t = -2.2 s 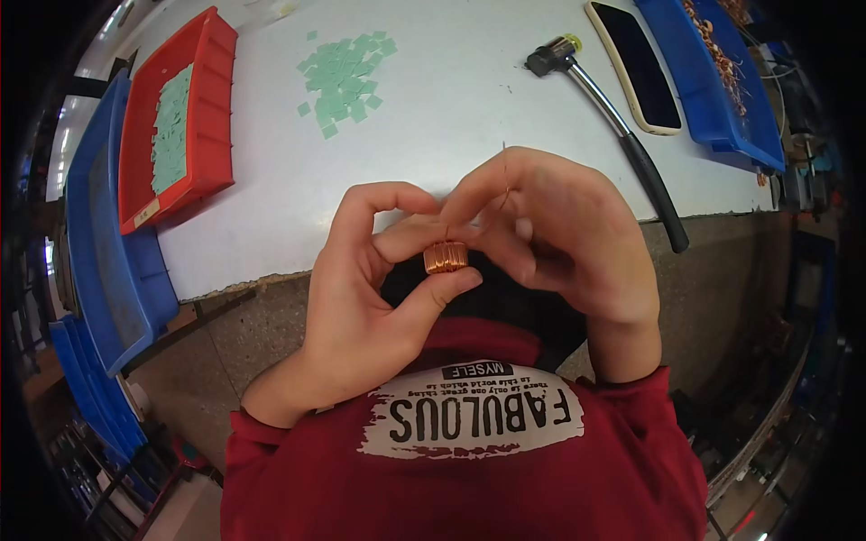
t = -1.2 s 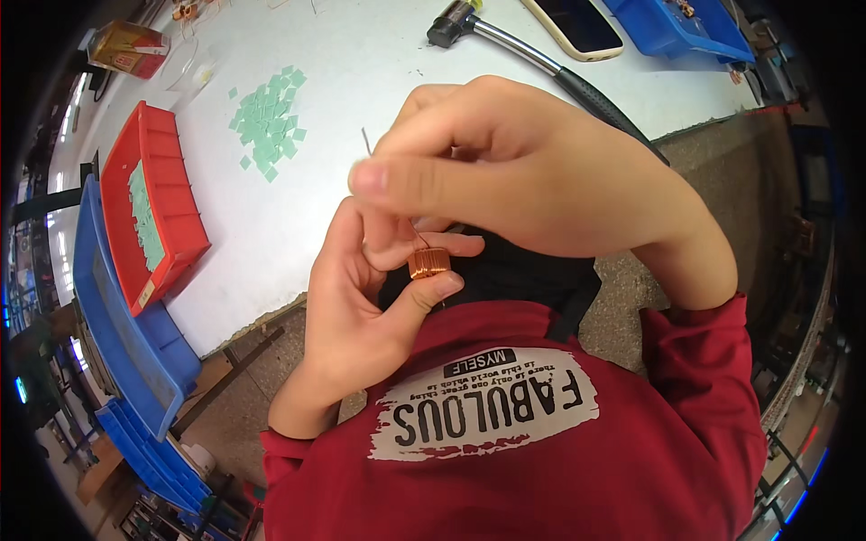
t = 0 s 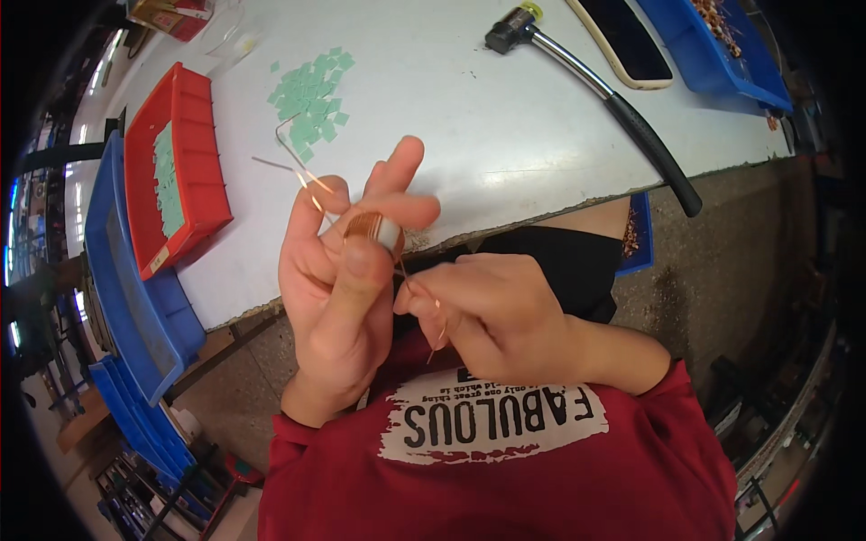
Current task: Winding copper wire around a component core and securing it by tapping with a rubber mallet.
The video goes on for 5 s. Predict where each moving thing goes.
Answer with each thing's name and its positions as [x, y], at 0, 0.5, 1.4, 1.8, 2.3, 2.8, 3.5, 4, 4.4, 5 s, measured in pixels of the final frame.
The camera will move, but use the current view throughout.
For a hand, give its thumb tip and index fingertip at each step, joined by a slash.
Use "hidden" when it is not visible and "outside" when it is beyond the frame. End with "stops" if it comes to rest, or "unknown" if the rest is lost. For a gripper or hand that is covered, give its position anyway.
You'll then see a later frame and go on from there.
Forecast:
rubber mallet: [590, 81] [590, 81] [590, 81] [590, 81] [590, 81] [590, 81] [590, 81] [590, 81] [590, 81] [601, 66]
copper-wound toroidal coil: [375, 234] [443, 249] [367, 273] [374, 246] [411, 257] [430, 265] [444, 272] [446, 273] [453, 264] [445, 261]
small green square spacer: hidden hidden hidden [366, 42] [451, 315] [460, 282] [447, 288] [450, 287] [454, 279] [450, 263]
left hand: [364, 250]/[358, 190] [460, 264]/[423, 151] [373, 279]/[400, 265] [374, 260]/[410, 234] [400, 276]/[442, 254] [416, 279]/[463, 269] [430, 298]/[459, 269] [431, 294]/[456, 260] [436, 289]/[463, 266] [437, 277]/[449, 280]
right hand: [428, 307]/[416, 304] [457, 201]/[441, 209] [370, 48]/[373, 41] [361, 33]/[364, 25] [459, 302]/[442, 283] [472, 290]/[450, 282] [454, 304]/[437, 289] [460, 305]/[441, 282] [476, 286]/[447, 260] [631, 104]/[640, 79]

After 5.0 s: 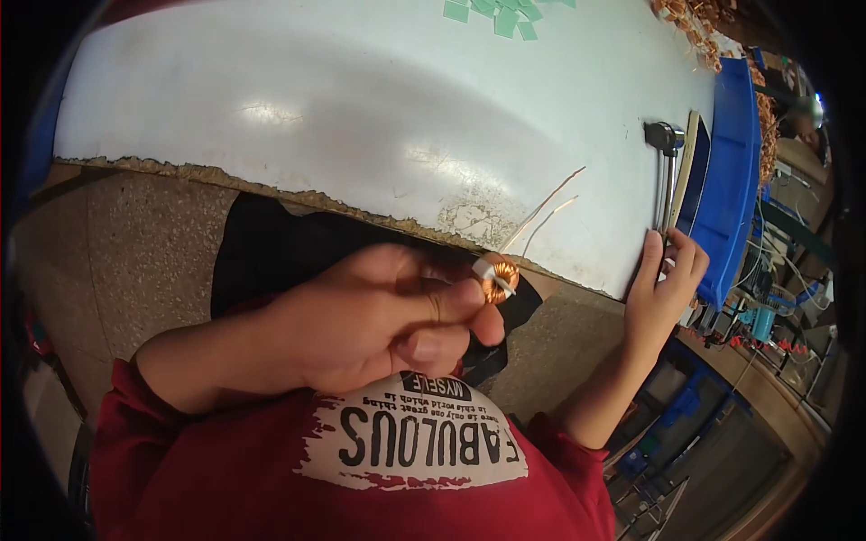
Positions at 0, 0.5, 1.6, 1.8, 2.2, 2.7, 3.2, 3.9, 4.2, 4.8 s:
rubber mallet: [667, 203] [674, 320] [703, 423] [622, 298] [681, 348] [685, 361] [619, 287] [646, 187] [645, 203] [645, 203]
copper-wound toroidal coil: [497, 277] [515, 239] [526, 237] [524, 233] [526, 233] [527, 235] [524, 230] [536, 321] [544, 345] [563, 332]
small green square spacer: [503, 284] [526, 246] [540, 245] [539, 242] [537, 235] [539, 235] [542, 272] [545, 329] hidden hidden
left hand: [470, 286]/[488, 302] [495, 252]/[518, 261] [513, 243]/[533, 288] [507, 237]/[526, 281] [514, 237]/[533, 285] [513, 238]/[532, 282] [509, 245]/[533, 264] [513, 331]/[454, 318] [503, 350]/[477, 314] [571, 358]/[569, 325]
right hand: [656, 239]/[673, 230] [634, 370]/[620, 349] [677, 435]/[644, 388] [594, 332]/[601, 317] [636, 367]/[630, 344] [634, 351]/[623, 334] [608, 315]/[624, 313] [648, 240]/[673, 231] [651, 403]/[571, 356] [627, 401]/[594, 360]

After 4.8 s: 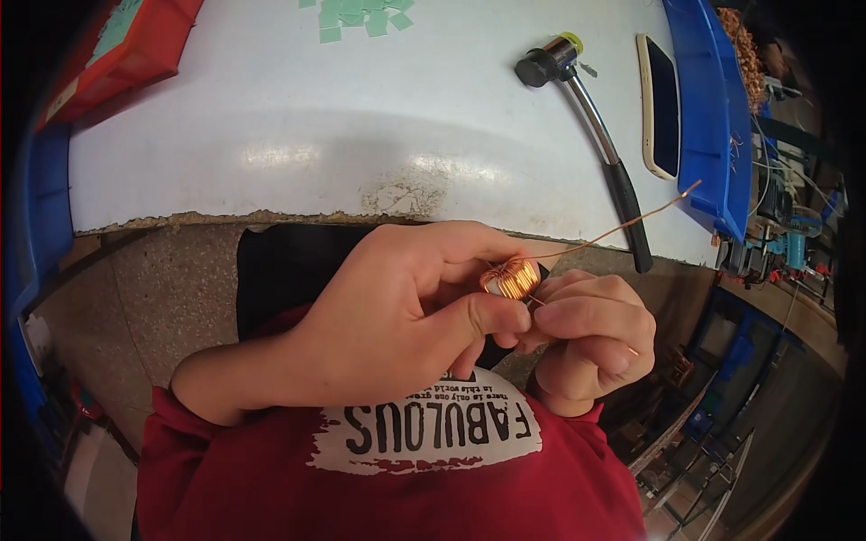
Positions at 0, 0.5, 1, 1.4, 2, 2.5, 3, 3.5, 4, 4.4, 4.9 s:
copper-wound toroidal coil: [511, 280] [492, 276] [510, 264] [479, 245] [494, 252] [818, 302] hidden hidden hidden hidden hidden
copper-wound toroidal coil: hidden hidden hidden hidden outside outside outside outside hidden [577, 64] [480, 228]
left hand: [524, 305]/[530, 276] [491, 298]/[507, 285] [509, 292]/[512, 256] [493, 275]/[498, 231] [482, 260]/[487, 181] [437, 201]/[447, 130] [430, 200]/[442, 158] [414, 192]/[435, 169] [412, 187]/[435, 164] [387, 134]/[415, 76] [451, 235]/[495, 195]
right hand: [597, 342]/[552, 304] [588, 304]/[537, 291] [638, 224]/[559, 252] [628, 228]/[590, 175] [499, 269]/[535, 178] [833, 315]/[828, 285] unknown

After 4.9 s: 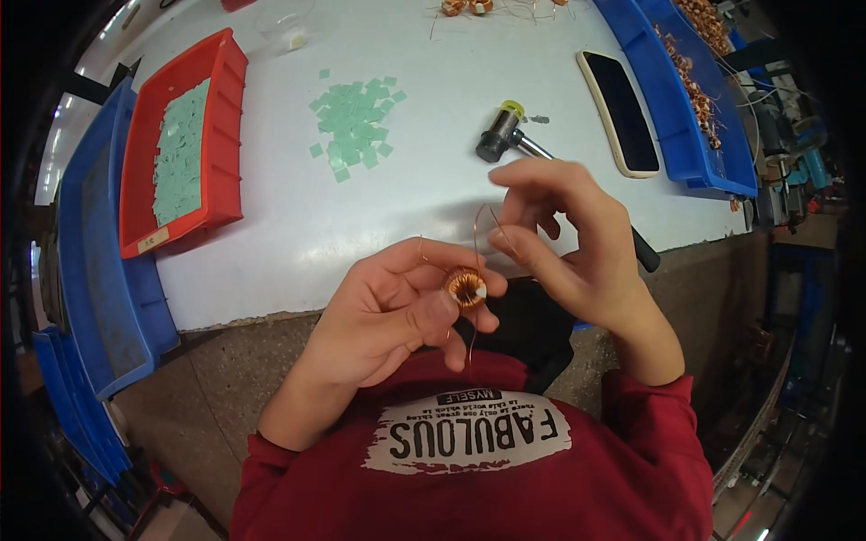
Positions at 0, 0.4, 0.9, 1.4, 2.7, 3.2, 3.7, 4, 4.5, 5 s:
copper-wound toroidal coil: [465, 288] [476, 318] [461, 321] [482, 353] [451, 316] [452, 313] [459, 325] [473, 331] [407, 273] [367, 261]
left hand: [441, 298]/[475, 262] [458, 331]/[486, 290] [448, 345]/[473, 293] [471, 372]/[497, 324] [443, 328]/[461, 276] [469, 325]/[420, 294] [472, 334]/[409, 313] [480, 342]/[426, 325] [427, 283]/[365, 282] [351, 263]/[344, 287]
right hand: [497, 248]/[503, 181] [486, 247]/[496, 224] [503, 313]/[509, 296] [448, 249]/[457, 275] [480, 393]/[486, 388] [519, 229]/[485, 278] [478, 236]/[479, 257] [484, 268]/[497, 274] [478, 255]/[462, 239] [423, 308]/[417, 299]

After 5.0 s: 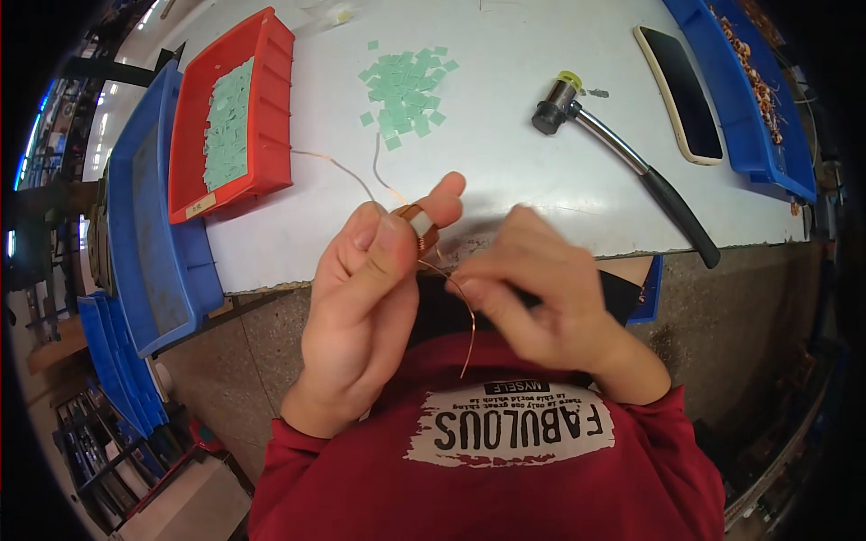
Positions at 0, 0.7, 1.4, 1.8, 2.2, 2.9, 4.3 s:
copper-wound toroidal coil: [413, 229] [456, 227] [498, 258] [435, 305] [418, 264] [373, 242] [475, 284]
small green square spacer: hidden hidden hidden hidden hidden [443, 99] [477, 305]
left hand: [393, 227]/[386, 253] [474, 237]/[425, 216] [509, 280]/[504, 259] [445, 306]/[459, 305] [424, 263]/[451, 273] [367, 238]/[409, 242] [454, 319]/[478, 272]
right hand: [470, 282]/[464, 271] [544, 240]/[554, 205] [523, 218]/[521, 247] [572, 60]/[566, 78] [461, 117]/[471, 100] [455, 101]/[460, 90] [481, 336]/[474, 300]

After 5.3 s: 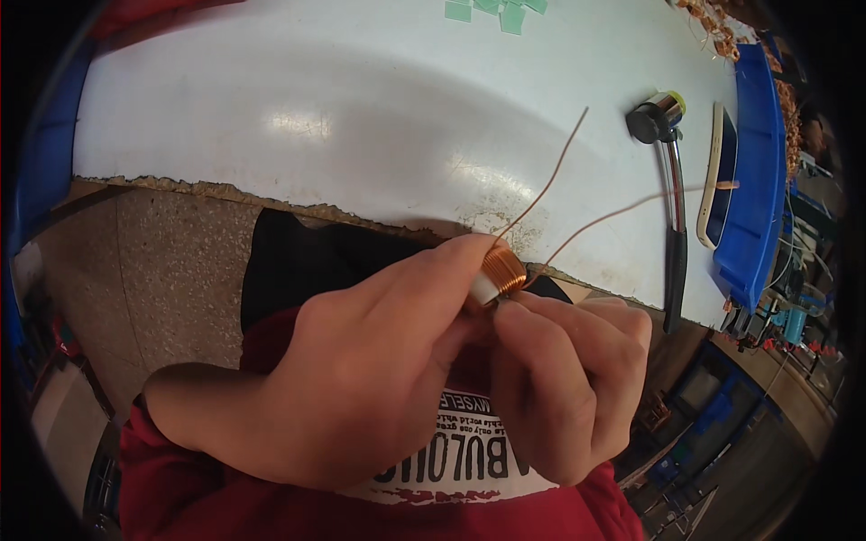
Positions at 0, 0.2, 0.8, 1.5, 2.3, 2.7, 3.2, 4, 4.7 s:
rubber mallet: [675, 196] [675, 196] [675, 196] [673, 201] [622, 320] [642, 312] [704, 311] [703, 204] [703, 204]
copper-wound toroidal coil: [497, 272] [522, 274] [513, 275] [467, 234] [512, 247] [526, 243] [528, 239] [587, 289] [584, 273]
small green square spacer: [499, 302] [525, 301] [513, 300] [516, 277] [519, 253] [536, 250] [539, 244] hidden hidden
left hand: [448, 302]/[487, 247] [482, 310]/[524, 244] [495, 314]/[515, 260] [466, 252]/[491, 247] [490, 263]/[498, 290] [515, 247]/[527, 293] [515, 246]/[528, 290] [571, 314]/[521, 296] [564, 293]/[524, 270]
right hand: [474, 348]/[516, 297] [497, 337]/[541, 300] [603, 286]/[619, 272] [669, 234]/[688, 221] [605, 356]/[607, 357] [610, 344]/[614, 318] [668, 342]/[638, 330] [595, 331]/[620, 255] [575, 291]/[604, 240]

